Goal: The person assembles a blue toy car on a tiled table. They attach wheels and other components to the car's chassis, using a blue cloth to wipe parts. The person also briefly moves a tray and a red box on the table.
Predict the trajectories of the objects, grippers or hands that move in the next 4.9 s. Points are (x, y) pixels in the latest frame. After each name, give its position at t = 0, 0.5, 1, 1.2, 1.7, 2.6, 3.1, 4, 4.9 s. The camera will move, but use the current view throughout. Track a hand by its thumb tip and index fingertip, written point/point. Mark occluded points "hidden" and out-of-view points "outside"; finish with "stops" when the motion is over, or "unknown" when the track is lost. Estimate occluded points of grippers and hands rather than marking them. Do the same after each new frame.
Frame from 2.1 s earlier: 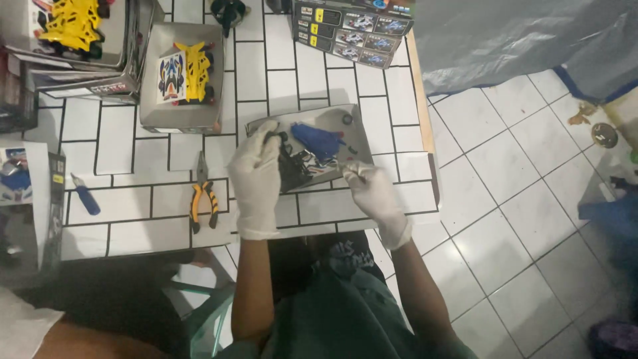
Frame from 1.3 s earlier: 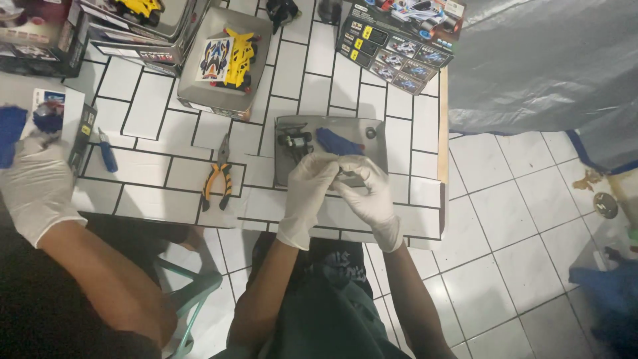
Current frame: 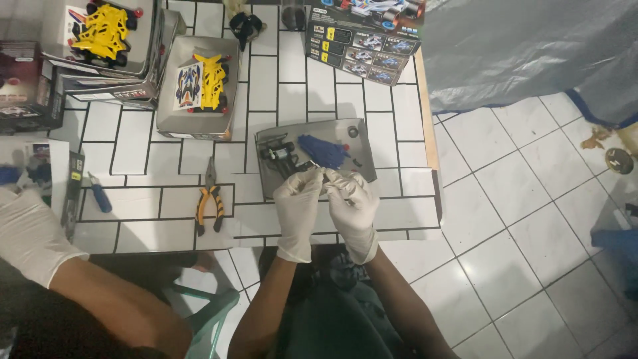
black toy car chassis: (281, 159) (281, 159) (281, 159) (281, 159) (281, 159) (287, 162) (291, 173) (299, 188) (309, 177)
small black wheel with axle: (321, 171) (328, 170) (319, 165) (328, 164) (272, 177) (279, 161) (284, 149) (290, 158) (287, 155)
left hand: (322, 173)/(322, 169) (330, 171)/(326, 166) (328, 166)/(322, 156) (333, 169)/(327, 157) (278, 176)/(269, 180) (302, 170)/(292, 170) (300, 147)/(294, 138) (306, 158)/(296, 154) (303, 146)/(290, 148)
right hand: (333, 183)/(332, 185) (339, 176)/(336, 176) (356, 163)/(354, 161) (357, 158)/(350, 159) (306, 168)/(299, 162) (312, 135)/(317, 130) (317, 150)/(317, 142) (310, 163)/(307, 157) (319, 142)/(322, 140)

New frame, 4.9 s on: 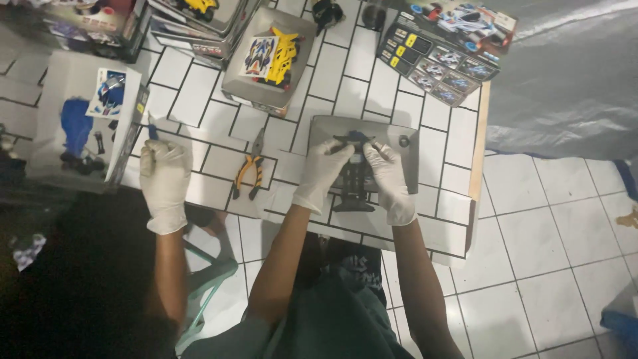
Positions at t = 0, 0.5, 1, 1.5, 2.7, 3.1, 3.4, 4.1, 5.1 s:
black toy car chassis: (354, 174) (361, 165) (356, 165) (345, 168) (340, 150) stops
left hand: (355, 143)/(339, 142) (355, 141)/(338, 137) (340, 145)/(332, 137) (332, 143)/(330, 134) (345, 163)/(332, 136) (310, 263)/(289, 244) (339, 329)/(312, 317) outside outside
right hand: (366, 144)/(368, 142) (377, 131)/(387, 136) (372, 146)/(370, 138) (383, 171)/(385, 164) (375, 198)/(367, 188) (396, 204)/(397, 176) (408, 255)/(386, 214) outside outside

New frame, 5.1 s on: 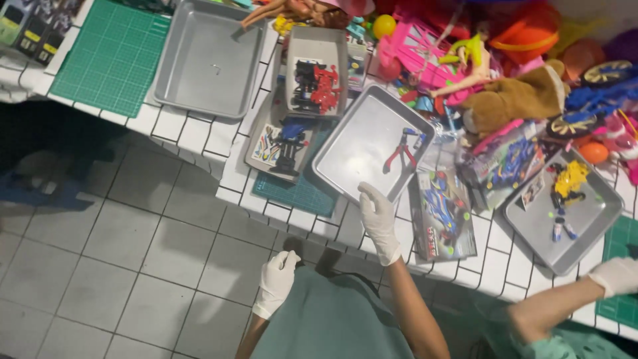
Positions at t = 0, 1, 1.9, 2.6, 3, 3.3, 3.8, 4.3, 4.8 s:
left hand: (292, 255)/(300, 262) (142, 212)/(157, 222) (159, 200)/(170, 208) (282, 324)/(267, 334) outside outside outside outside outside
right hand: (363, 195)/(360, 187) (233, 81)/(230, 82) (219, 70)/(223, 74) outside outside outside outside outside outside

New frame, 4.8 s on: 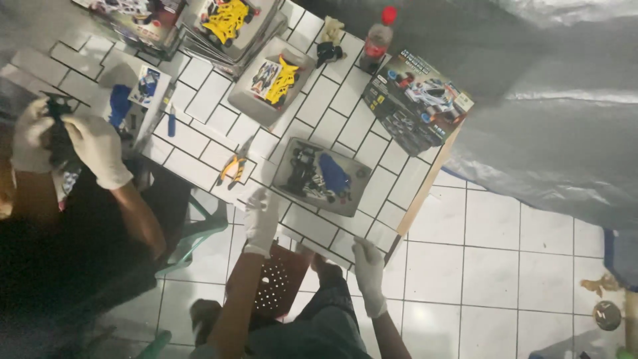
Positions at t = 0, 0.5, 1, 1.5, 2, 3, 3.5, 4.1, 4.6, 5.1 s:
black toy car chassis: (301, 168) (301, 168) (301, 168) (301, 168) (301, 168) (309, 163) (309, 174) (313, 185) (334, 189) (327, 182)
small black wheel with axle: hidden hidden hidden (271, 185) (271, 179) (289, 164) (300, 155) (303, 161) (260, 144) (304, 162)
left hand: (274, 194)/(267, 191) (273, 180)/(268, 177) (278, 195)/(268, 186) (281, 185)/(272, 181) (283, 175)/(277, 172) (308, 169)/(293, 160) (306, 158)/(308, 147) (312, 166)/(314, 155) (267, 144)/(266, 137) (309, 166)/(312, 156)
right hand: (357, 247)/(354, 238) (354, 199)/(353, 191) (357, 213)/(361, 200) (350, 208)/(355, 196) (360, 206)/(358, 202) (318, 157)/(325, 139) (313, 168)/(329, 155) (310, 162)/(320, 159) (322, 164)/(332, 162) (314, 162)/(324, 156)

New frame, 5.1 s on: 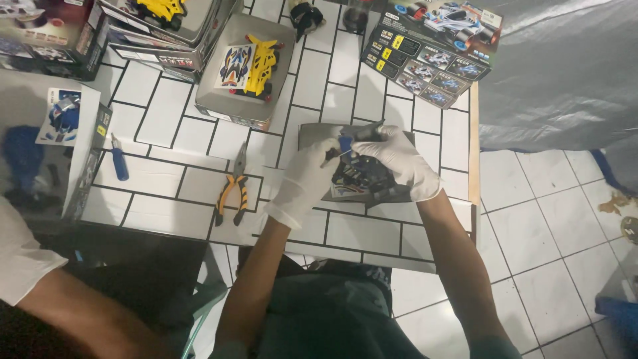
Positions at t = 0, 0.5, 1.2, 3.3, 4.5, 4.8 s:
black toy car chassis: (373, 168) (373, 170) (418, 153) (358, 150) stops
small black wheel with axle: (332, 155) (346, 158) (332, 159) hidden hidden hidden
left hand: (341, 156)/(339, 143) (348, 158)/(349, 154) (331, 162)/(328, 160) (313, 151)/(319, 127) (356, 160)/(348, 145) (369, 157)/(363, 154)
right hand: (347, 148)/(354, 139) (349, 153)/(353, 142) (382, 137)/(390, 126) (328, 169)/(331, 167) (356, 164)/(361, 154) (360, 163)/(362, 162)

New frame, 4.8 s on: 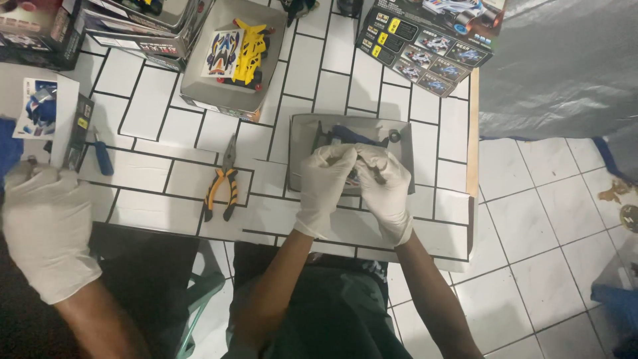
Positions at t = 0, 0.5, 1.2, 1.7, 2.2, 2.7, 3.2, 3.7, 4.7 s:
black toy car chassis: (349, 140) (349, 140) (348, 153) (354, 144) (376, 137) (351, 160) (345, 166) stops
small black wheel with axle: hidden (345, 165) (315, 162) (317, 162) (318, 163) (320, 163) (352, 155) (353, 156) (325, 169)
left hand: (362, 150)/(356, 147) (362, 157)/(355, 150) (321, 170)/(316, 151) (309, 163)/(308, 144) (331, 151)/(330, 140) (332, 169)/(328, 153) (351, 155)/(349, 142) (354, 155)/(345, 149) (326, 172)/(327, 160)
right hand: (353, 157)/(355, 156) (366, 162)/(365, 165) (374, 167)/(356, 160) (365, 158)/(368, 131) (375, 158)/(384, 132) (347, 172)/(354, 142) (348, 158)/(353, 146) (353, 160)/(356, 151) (389, 162)/(381, 162)

